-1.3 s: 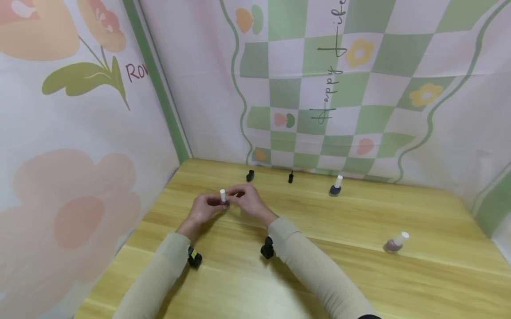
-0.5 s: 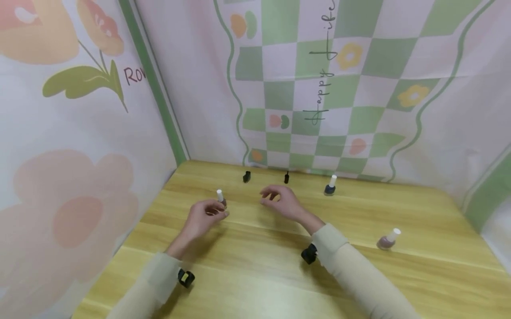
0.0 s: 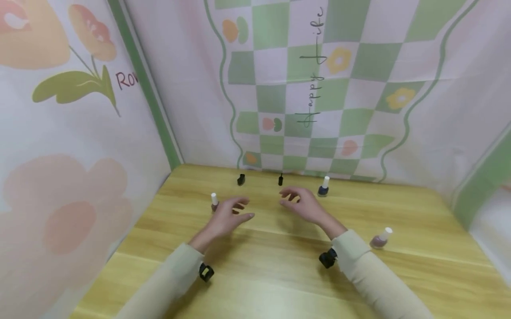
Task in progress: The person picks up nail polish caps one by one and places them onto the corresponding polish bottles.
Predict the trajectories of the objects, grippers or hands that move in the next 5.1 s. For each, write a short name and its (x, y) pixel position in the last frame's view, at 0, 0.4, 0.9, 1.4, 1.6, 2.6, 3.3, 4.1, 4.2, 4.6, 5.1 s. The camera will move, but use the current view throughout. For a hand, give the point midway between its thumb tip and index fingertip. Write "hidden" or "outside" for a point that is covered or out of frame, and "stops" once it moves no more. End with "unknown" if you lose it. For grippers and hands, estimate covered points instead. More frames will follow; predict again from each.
black nail polish bottle: (241, 180) (241, 180) (241, 180) (241, 180) (241, 180) (244, 179) (260, 182) (271, 188) (272, 190) (271, 194) (270, 195)
black nail polish brush cap: (280, 181) (280, 181) (280, 181) (280, 181) (280, 181) (281, 178) (283, 183) (294, 186) (293, 187) stops
left hand: (262, 207) (266, 192) (261, 185) (254, 184) (255, 183) (257, 180) (272, 184) (284, 192) (285, 193) (284, 198) (284, 200)
right hand: (290, 197) (298, 193) (298, 188) (295, 184) (293, 182) (291, 178) (293, 182) (302, 189) stops

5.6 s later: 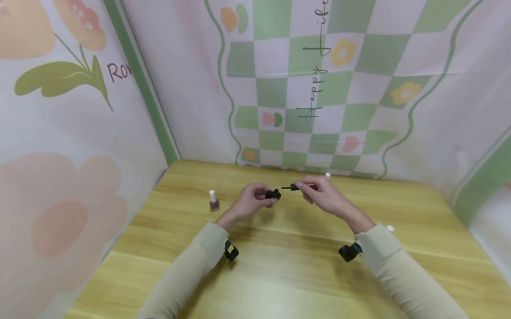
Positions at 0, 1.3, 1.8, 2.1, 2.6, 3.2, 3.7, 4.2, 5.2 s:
black nail polish brush cap: (295, 187) (288, 185) (289, 186) (288, 187) (288, 187) (288, 188) (286, 189) (285, 191) (284, 193)
right hand: (305, 184) (302, 182) (302, 182) (302, 183) (300, 183) (301, 184) (299, 185) (297, 187) (295, 189)

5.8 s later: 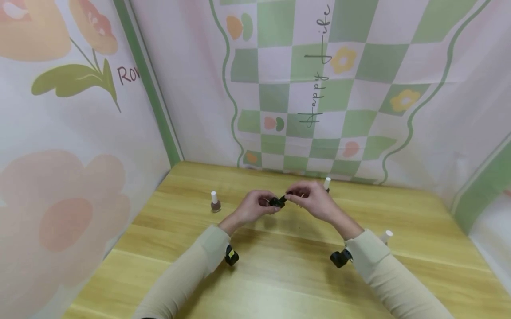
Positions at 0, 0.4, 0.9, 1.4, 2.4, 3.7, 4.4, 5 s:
black nail polish brush cap: (283, 198) (283, 199) (284, 206) (285, 204) (284, 207) (285, 208) (283, 210) (284, 204)
right hand: (296, 195) (296, 197) (298, 205) (297, 204) (296, 207) (302, 208) (296, 211) (295, 202)

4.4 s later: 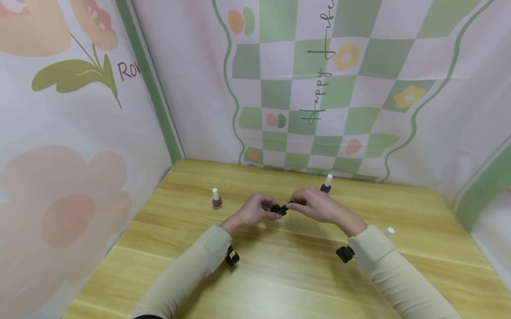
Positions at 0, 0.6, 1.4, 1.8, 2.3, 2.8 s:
black nail polish bottle: (277, 209) (278, 204) (281, 199) (279, 194) (275, 182) (270, 179)
black nail polish brush cap: (285, 207) (285, 201) (286, 191) (283, 186) (277, 174) (272, 172)
left hand: (292, 214) (293, 207) (293, 201) (291, 195) (286, 183) (281, 180)
right hand: (298, 209) (296, 199) (295, 194) (293, 187) (288, 175) (283, 173)

